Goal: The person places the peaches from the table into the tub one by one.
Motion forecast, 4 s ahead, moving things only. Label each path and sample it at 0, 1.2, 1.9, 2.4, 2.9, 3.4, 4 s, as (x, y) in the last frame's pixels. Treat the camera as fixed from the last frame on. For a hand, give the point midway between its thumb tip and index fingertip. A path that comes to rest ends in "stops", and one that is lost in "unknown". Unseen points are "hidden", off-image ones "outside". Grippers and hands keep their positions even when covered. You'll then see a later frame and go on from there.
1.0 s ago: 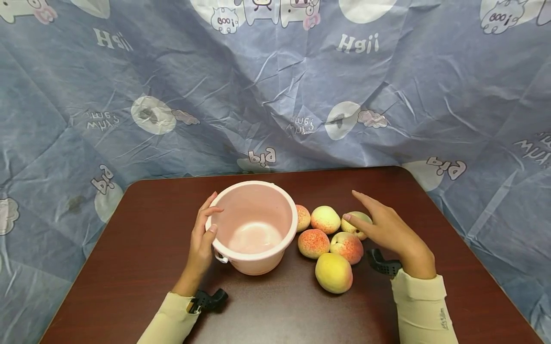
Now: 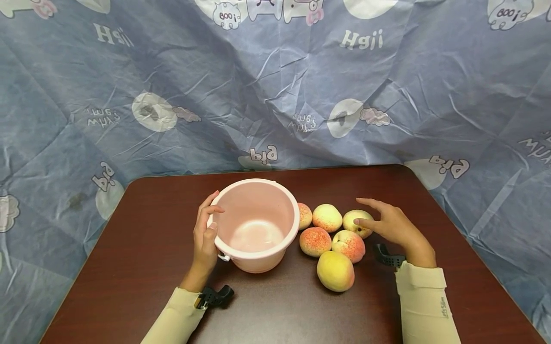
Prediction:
pale yellow peach: (357, 224) (359, 224) (359, 224) (359, 224) (361, 222) (364, 217) (363, 212)

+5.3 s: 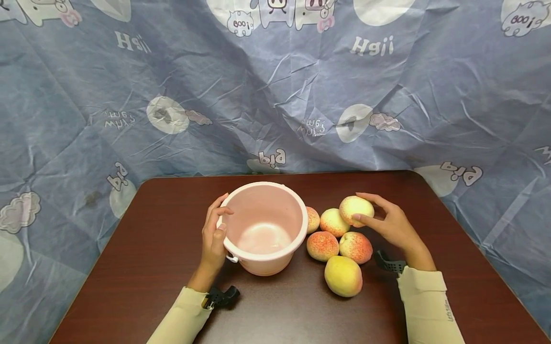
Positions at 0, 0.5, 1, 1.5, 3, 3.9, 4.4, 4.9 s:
pale yellow peach: (356, 211) (350, 209) (345, 208) (338, 208) (326, 199) (295, 198) (282, 198) (271, 201)
right hand: (363, 206) (356, 205) (352, 202) (345, 204) (334, 195) (301, 195) (288, 196) (276, 198)

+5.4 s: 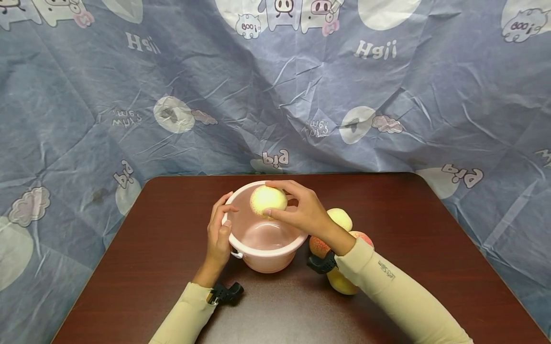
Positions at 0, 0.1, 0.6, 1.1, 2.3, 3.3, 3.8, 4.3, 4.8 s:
pale yellow peach: (269, 202) (267, 202) (258, 203) (254, 209) (261, 214) (262, 218) stops
right hand: (273, 200) (272, 200) (262, 201) (259, 206) (260, 212) (262, 217) (263, 219) stops

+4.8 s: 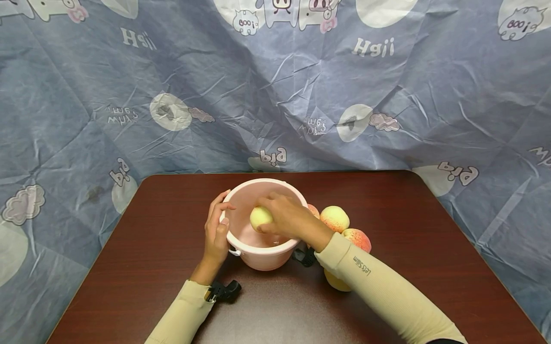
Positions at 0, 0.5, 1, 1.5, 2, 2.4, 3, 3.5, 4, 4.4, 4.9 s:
pale yellow peach: (263, 219) (253, 241) stops
right hand: (263, 218) (261, 213) (261, 213) (262, 213) (262, 213) (262, 212) (263, 208) (269, 205) (280, 201) (293, 203) (313, 207)

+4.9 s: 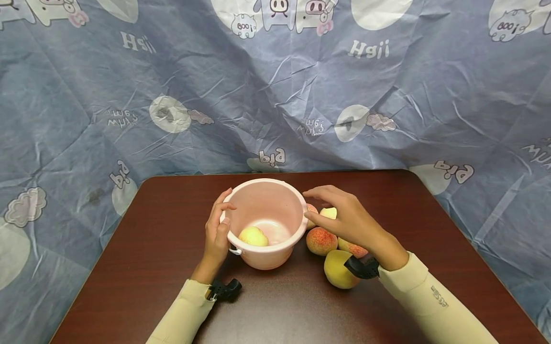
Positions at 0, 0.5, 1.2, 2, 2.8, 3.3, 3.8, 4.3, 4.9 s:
right hand: (311, 206) (323, 219) (332, 234) (337, 245) (341, 253) (342, 257) (342, 260) (342, 263) (341, 265)

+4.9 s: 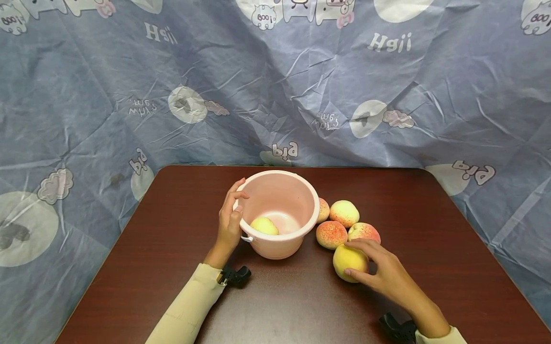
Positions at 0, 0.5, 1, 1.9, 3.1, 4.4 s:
large yellow peach: (350, 263) (351, 262) (351, 263) (351, 263) (352, 253) (354, 230)
right hand: (352, 260) (352, 261) (352, 261) (354, 261) (355, 252) (360, 229)

